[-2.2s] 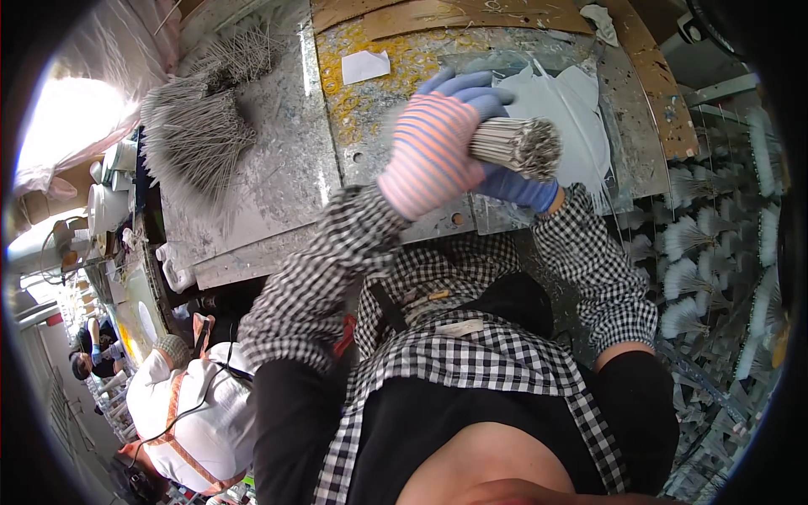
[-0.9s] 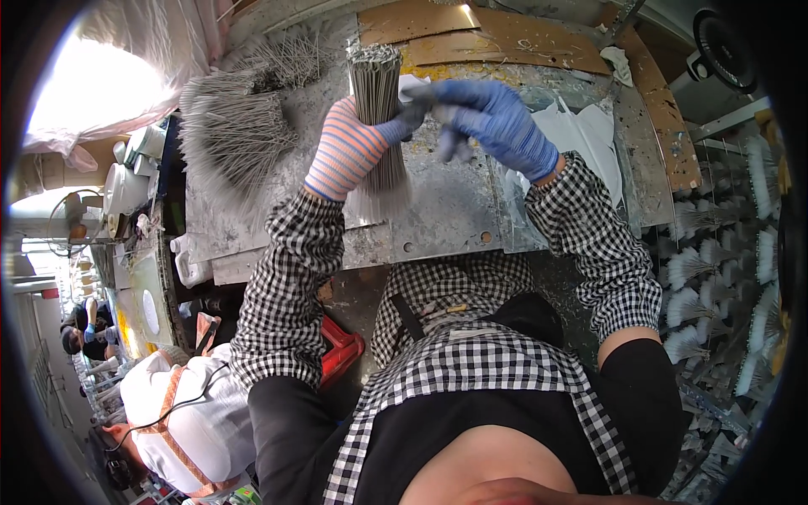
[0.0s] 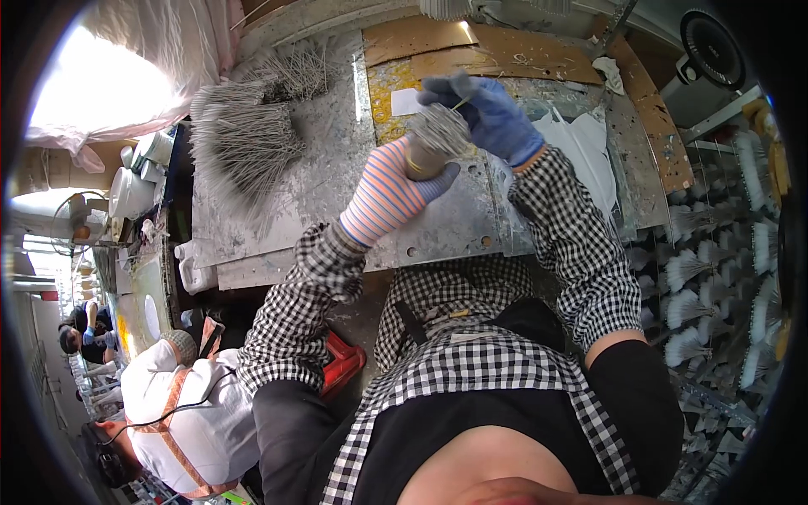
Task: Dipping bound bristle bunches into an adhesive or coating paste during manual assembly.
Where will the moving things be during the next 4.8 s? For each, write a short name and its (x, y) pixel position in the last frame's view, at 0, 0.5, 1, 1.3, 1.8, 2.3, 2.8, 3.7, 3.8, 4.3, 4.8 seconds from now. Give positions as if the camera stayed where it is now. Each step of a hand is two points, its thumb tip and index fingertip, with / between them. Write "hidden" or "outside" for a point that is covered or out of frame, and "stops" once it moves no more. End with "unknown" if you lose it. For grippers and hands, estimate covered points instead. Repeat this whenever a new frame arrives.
gray bristle bunch bound with a yellow band: (427, 151) (391, 165) (425, 195) (424, 195) (404, 187) (387, 175) (362, 166) (473, 135) (481, 136) (508, 139) (545, 147)
left hand: (456, 181)/(445, 160) (455, 191)/(441, 158) (428, 191)/(446, 185) (419, 199)/(435, 191) (384, 195)/(399, 177) (347, 195)/(368, 164) (359, 160)/(357, 134) (493, 90)/(486, 95) (498, 87)/(492, 92) (525, 82)/(521, 85) (578, 132)/(570, 103)
right hand: (435, 78)/(417, 87) (458, 179)/(472, 124) (610, 388)/(637, 365) (633, 419)/(656, 410) (575, 415)/(536, 435) (478, 325)/(470, 312) (492, 249)/(490, 231) (496, 176)/(498, 158) (502, 172)/(504, 154) (529, 158)/(530, 143) (554, 163)/(555, 148)

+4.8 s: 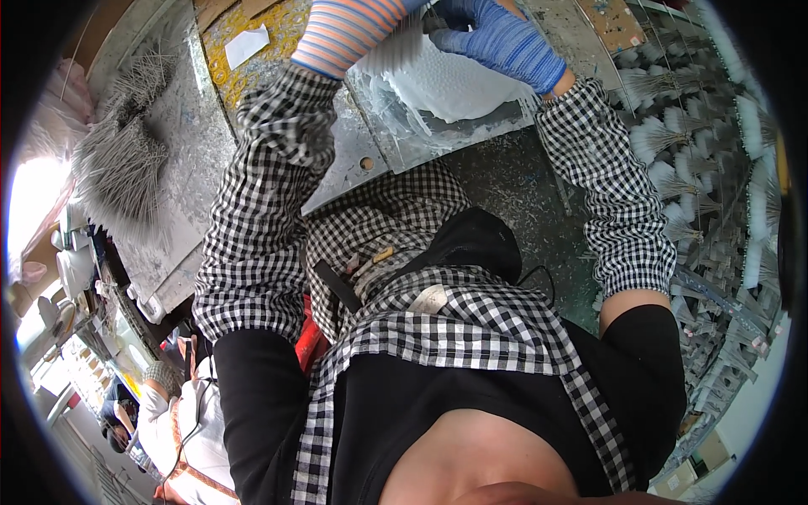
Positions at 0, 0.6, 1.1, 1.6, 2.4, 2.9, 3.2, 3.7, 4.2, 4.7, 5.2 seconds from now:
gray bristle bunch bound with a yellow band: (404, 19) (455, 32) (451, 24) (264, 53) (263, 115) (210, 160) (242, 183) (260, 173) (238, 144) (388, 1) (427, 40)
left hand: outside (451, 42)/(464, 8) (449, 40)/(459, 4) (246, 51)/(280, 19) (264, 134)/(272, 103) (194, 197)/(223, 129) (225, 159)/(237, 135) (260, 155)/(278, 118) (264, 144)/(233, 79) (419, 28)/outside (431, 45)/(452, 20)
right hand: (438, 36)/(439, 18) (437, 59)/(438, 45) (429, 60)/(449, 49) (506, 42)/(509, 13) (424, 112)/(415, 91) (394, 80)/(386, 63) (261, 140)/(279, 112) (296, 170)/(288, 135) (328, 150)/(322, 133) (408, 56)/(407, 36) (434, 57)/(426, 41)

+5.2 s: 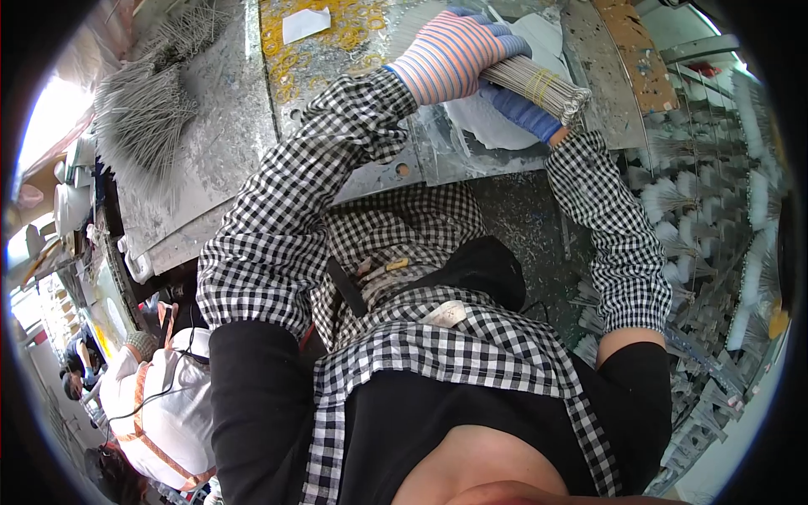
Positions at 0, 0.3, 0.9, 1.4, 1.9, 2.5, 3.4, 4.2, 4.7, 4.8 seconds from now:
gray bristle bunch bound with a yellow band: (495, 66) (486, 63) (305, 160) (90, 108) (78, 89) hidden hidden hidden hidden hidden
unbound bunch of gray wire bristles: hidden hidden hidden hidden hidden hidden (163, 152) (155, 146) (186, 188) (178, 185)
left hand: (491, 70)/(516, 53) (485, 74)/(516, 53) (342, 88)/(376, 86) (129, 60)/(126, 60) (146, 44)/(135, 52) unknown
right hand: (481, 82)/(476, 65) (488, 89)/(485, 73) outside outside outside unknown

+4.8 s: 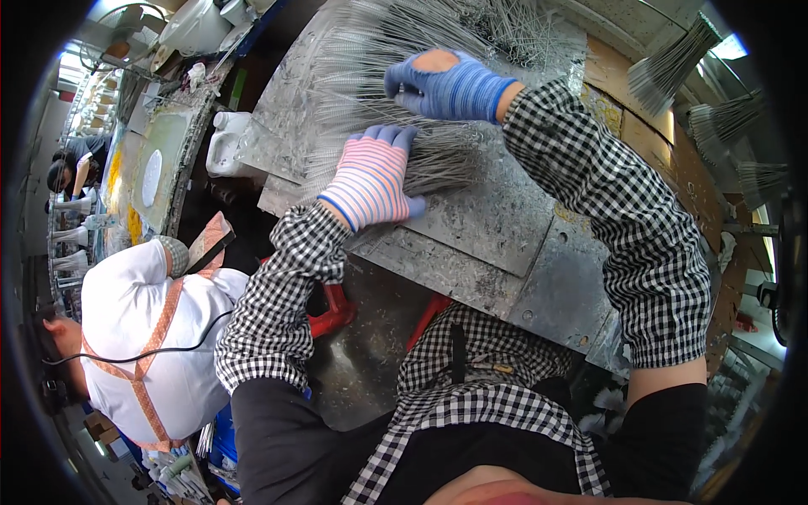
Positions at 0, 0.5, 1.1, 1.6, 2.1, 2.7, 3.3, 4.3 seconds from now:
unbound bunch of gray wire bristles: (389, 164) (386, 238) (385, 257) (494, 253) (603, 249) (576, 296) (589, 254) (543, 311)
left hand: (414, 198)/(409, 133) (407, 262)/(398, 212) (396, 251)/(392, 230) (500, 283)/(500, 221) (619, 285)/(629, 233) (624, 300)/(650, 255) (603, 296)/(594, 224) (516, 371)/(529, 322)
right hand: (402, 95)/(394, 87) (397, 129)/(392, 120) (435, 127)/(427, 120) (531, 386)/(566, 69) unknown

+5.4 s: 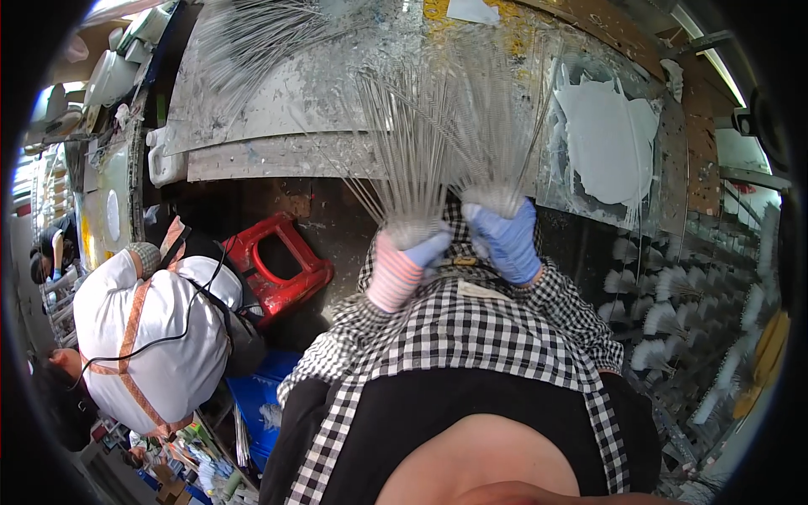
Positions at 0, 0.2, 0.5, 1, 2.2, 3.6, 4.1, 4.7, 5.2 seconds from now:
unbound bunch of gray wire bristles: (452, 158) (429, 167) (445, 166) (425, 157) (466, 152) (529, 255) (588, 146) (483, 77) (484, 148)
left hand: (439, 241)/(438, 240) (347, 238)/(344, 232) (428, 234)/(427, 234) (318, 219)/(315, 218) (490, 236)/(485, 193) (497, 343)/(557, 198) (587, 207)/(599, 102) (524, 80)/(510, 43) (554, 95)/(548, 49)
right hand: (478, 212)/(478, 205) (526, 208)/(528, 193) (466, 220)/(469, 210) (543, 214)/(550, 208) (468, 234)/(461, 216) (461, 249)/(452, 218) (486, 194)/(490, 155) (485, 119)/(482, 74) (401, 243)/(332, 134)

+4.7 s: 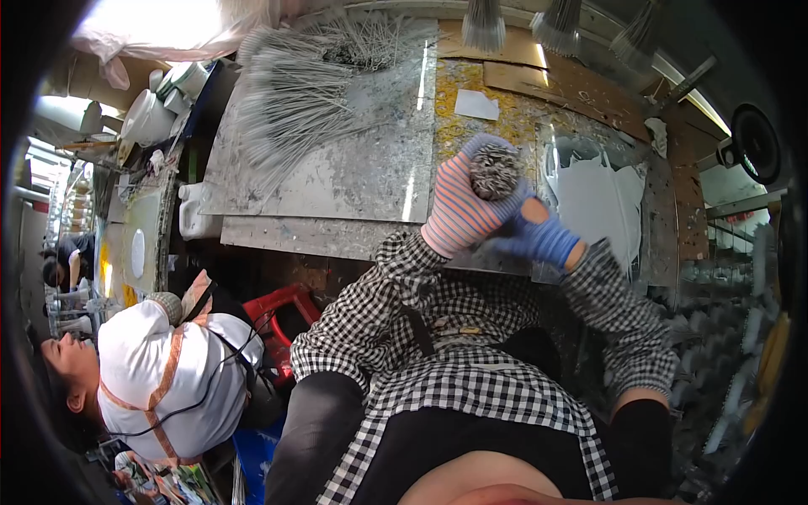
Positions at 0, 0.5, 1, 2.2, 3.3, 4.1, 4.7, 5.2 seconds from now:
unbound bunch of gray wire bristles: (494, 179) (494, 242) (491, 177) (507, 195) (510, 192) (527, 209) (611, 239) (596, 238)
left hand: (527, 185)/(516, 152) (551, 196)/(546, 156) (555, 195)/(549, 155) (548, 211)/(533, 178) (553, 204)/(539, 175) (545, 219)/(558, 195) (643, 234)/(660, 221) (635, 226)/(639, 215)
right hand: (494, 213)/(492, 173) (433, 327)/(378, 238) (432, 291)/(366, 200) (470, 234)/(480, 191) (464, 234)/(490, 184) (496, 216)/(476, 174) (569, 222)/(600, 203) (565, 220)/(593, 195)

